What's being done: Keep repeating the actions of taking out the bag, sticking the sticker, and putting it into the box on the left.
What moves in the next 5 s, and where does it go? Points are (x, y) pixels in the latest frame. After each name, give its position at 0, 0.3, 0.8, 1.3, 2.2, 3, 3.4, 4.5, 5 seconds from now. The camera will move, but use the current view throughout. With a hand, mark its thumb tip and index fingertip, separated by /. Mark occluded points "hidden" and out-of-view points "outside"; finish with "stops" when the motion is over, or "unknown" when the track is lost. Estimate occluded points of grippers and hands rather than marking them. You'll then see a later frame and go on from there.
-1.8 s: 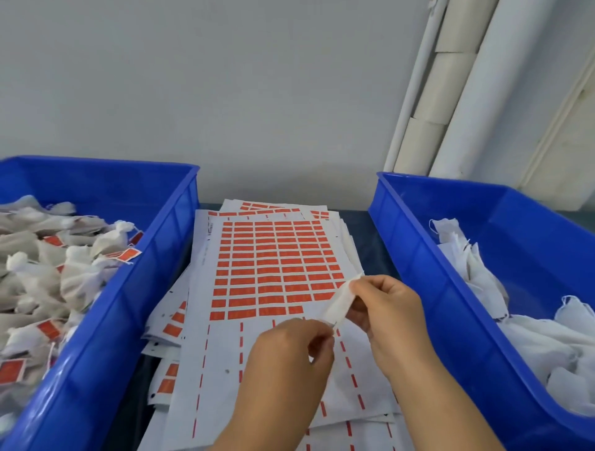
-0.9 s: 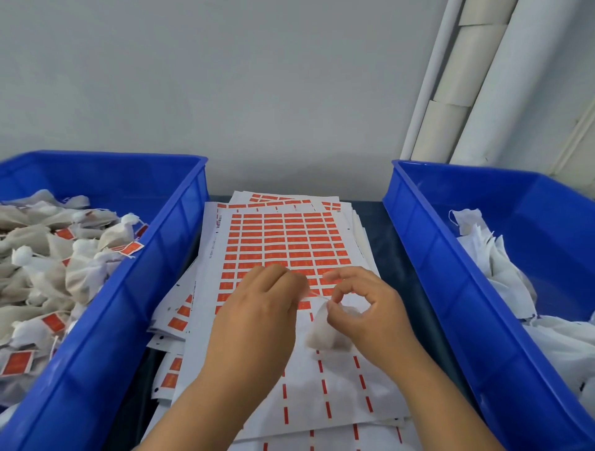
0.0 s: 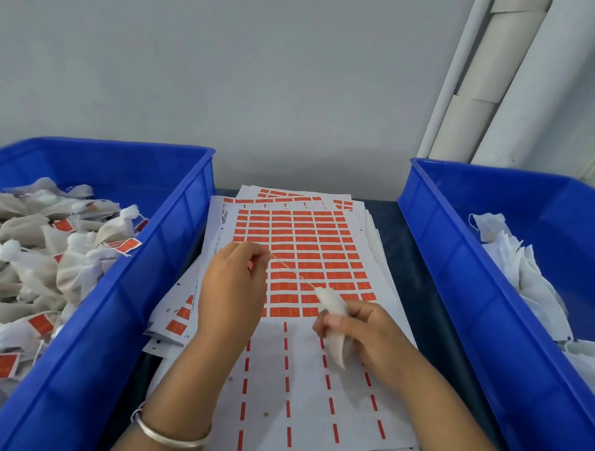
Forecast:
white drawstring tea bag: (336, 325) (369, 300) (330, 327) (332, 325) (331, 323) (333, 324) (334, 330) (331, 328) (328, 332)
left hand: (266, 253)/(266, 243) (320, 314)/(328, 306) (321, 300)/(331, 305) (311, 295)/(318, 302) (307, 307)/(319, 313) (309, 289)/(309, 298) (331, 315)/(334, 300) (320, 315)/(317, 302) (302, 296)/(306, 279)
right hand: (317, 311)/(311, 321) (357, 287)/(347, 274) (309, 328)/(307, 323) (315, 329)/(321, 311) (311, 321)/(315, 311) (330, 295)/(321, 300) (332, 302)/(321, 293) (325, 303)/(319, 296) (313, 318)/(324, 295)

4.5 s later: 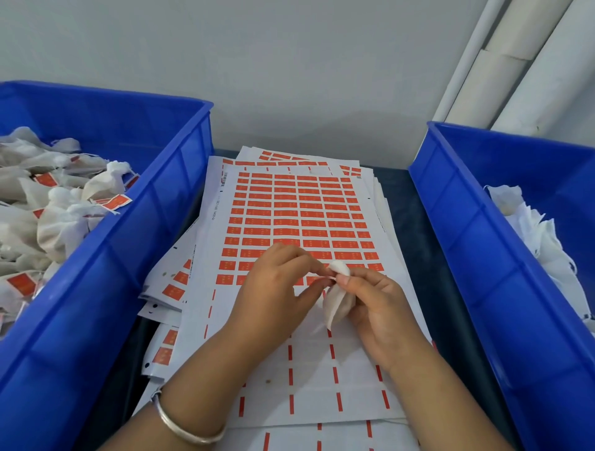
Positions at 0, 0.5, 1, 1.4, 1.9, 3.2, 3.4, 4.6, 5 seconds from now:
white drawstring tea bag: (337, 298) (334, 302) (339, 320) (355, 310) (354, 306) (354, 314) (354, 314) (307, 317) (311, 318)
red sticker label: (314, 282) (314, 282) (314, 282) (314, 282) (314, 282) hidden hidden (324, 268) (339, 275)
left hand: (326, 284)/(323, 270) (308, 264)/(312, 247) (314, 262)/(318, 249) (317, 234)/(318, 219) (331, 287)/(313, 256) (309, 262)/(310, 269) (289, 244)/(294, 255) (310, 247)/(324, 263) (320, 246)/(341, 259)
right hand: (332, 271)/(327, 264) (318, 287)/(331, 263) (336, 274)/(317, 265) (362, 266)/(349, 255) (360, 260)/(352, 255) (358, 262)/(350, 251) (362, 264)/(351, 257) (349, 269)/(339, 259) (352, 265)/(345, 250)

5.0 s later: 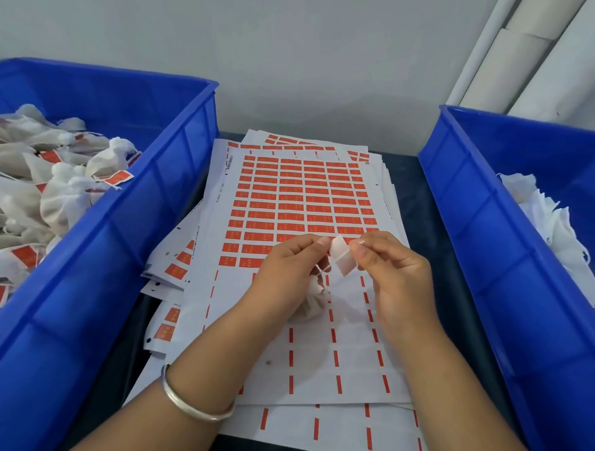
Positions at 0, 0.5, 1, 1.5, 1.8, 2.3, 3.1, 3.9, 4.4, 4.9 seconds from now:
white drawstring tea bag: (312, 299) (312, 299) (315, 299) (318, 299) (320, 299) (307, 279) outside hidden hidden hidden
red sticker label: (342, 256) (344, 255) (355, 260) (353, 260) (344, 263) (320, 242) outside hidden hidden hidden
white drawstring tea bag: hidden hidden hidden hidden hidden hidden hidden hidden (575, 254) outside
left hand: (324, 228)/(344, 241) (325, 226)/(338, 244) (358, 258)/(360, 259) (354, 259)/(356, 260) (349, 251)/(350, 250) (324, 222)/(324, 226) outside (311, 285)/(319, 284) (374, 312)/(370, 278) (370, 308)/(366, 277)
right hand: (355, 247)/(349, 232) (357, 241)/(353, 240) (361, 240)/(356, 238) (363, 241)/(353, 237) (357, 248)/(344, 237) (366, 239)/(343, 234) (360, 241)/(345, 243) (371, 274)/(356, 264) outside/(580, 264) outside

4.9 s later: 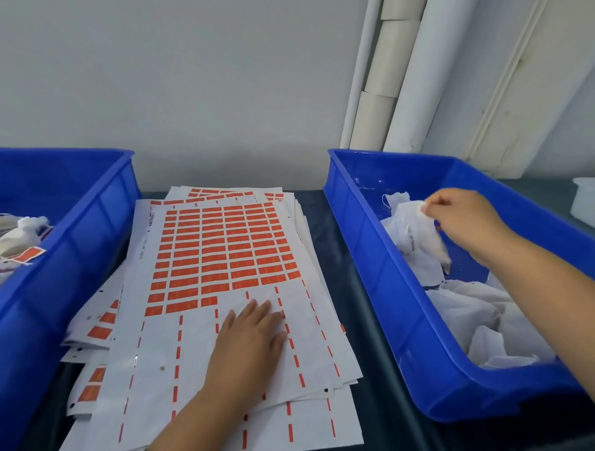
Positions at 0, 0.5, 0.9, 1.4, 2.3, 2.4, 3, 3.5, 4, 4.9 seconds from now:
white drawstring tea bag: (423, 232) (274, 251) (243, 282) (234, 292) (246, 312) (247, 308) (272, 270) (245, 299) stops
left hand: (287, 323)/(283, 298) (200, 203)/(219, 187) (222, 265)/(226, 257) (220, 273)/(227, 261) (185, 260)/(189, 252) (184, 258)/(186, 251) (218, 281)/(218, 279) (229, 273)/(231, 278) (225, 274)/(230, 278) (224, 278)/(231, 277)
right hand: (424, 203)/(419, 213) (285, 202)/(277, 200) (252, 250)/(245, 251) (215, 276)/(213, 261) (225, 295)/(228, 293) (222, 303)/(223, 283) (257, 261)/(247, 257) (229, 306)/(225, 298) (227, 293)/(227, 288) (228, 281)/(224, 279)

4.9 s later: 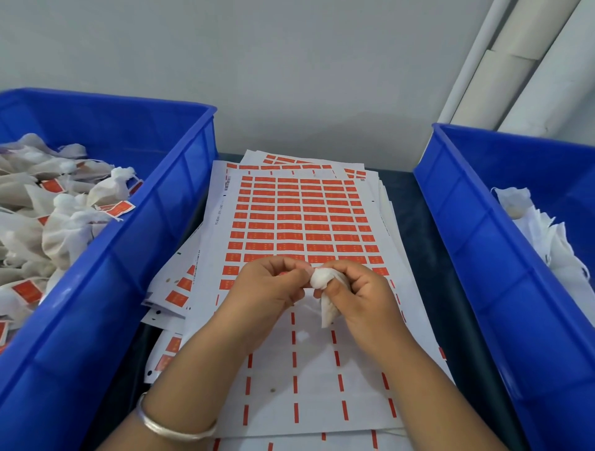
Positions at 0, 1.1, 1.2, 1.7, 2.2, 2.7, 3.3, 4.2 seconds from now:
white drawstring tea bag: (330, 291) (333, 295) (332, 296) (323, 298) (330, 301) (298, 311) (332, 320) (331, 325)
left hand: (308, 265)/(319, 267) (332, 278)/(325, 265) (328, 276)/(322, 264) (319, 277)/(312, 276) (283, 252)/(285, 247) (300, 255)/(302, 250) (294, 271)/(282, 248) (302, 288)/(289, 268)
right hand: (315, 271)/(313, 269) (328, 265)/(323, 255) (327, 264)/(322, 257) (314, 272)/(313, 285) (307, 283)/(317, 262) (319, 268)/(295, 269) (327, 272)/(317, 262) (324, 277)/(316, 267)

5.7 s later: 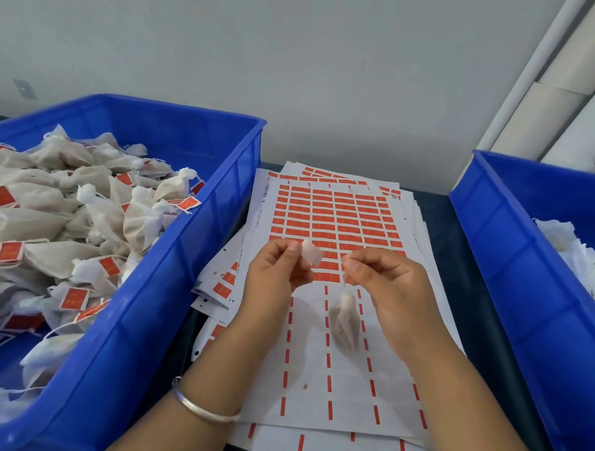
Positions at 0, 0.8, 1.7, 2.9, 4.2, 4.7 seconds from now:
white drawstring tea bag: (345, 322) (305, 314) hidden (322, 301) (99, 203) hidden
red sticker label: (311, 252) (329, 271) (348, 276) (356, 264) (72, 196) hidden
left hand: (293, 239)/(305, 243) (316, 252)/(326, 261) (346, 267)/(351, 271) (351, 289)/(344, 283) (213, 178)/(195, 156) (334, 263)/(348, 258)
right hand: (354, 263)/(347, 246) (338, 259)/(339, 265) (350, 254)/(348, 260) (355, 256)/(370, 246) (338, 275)/(342, 267) (458, 226)/(457, 228)

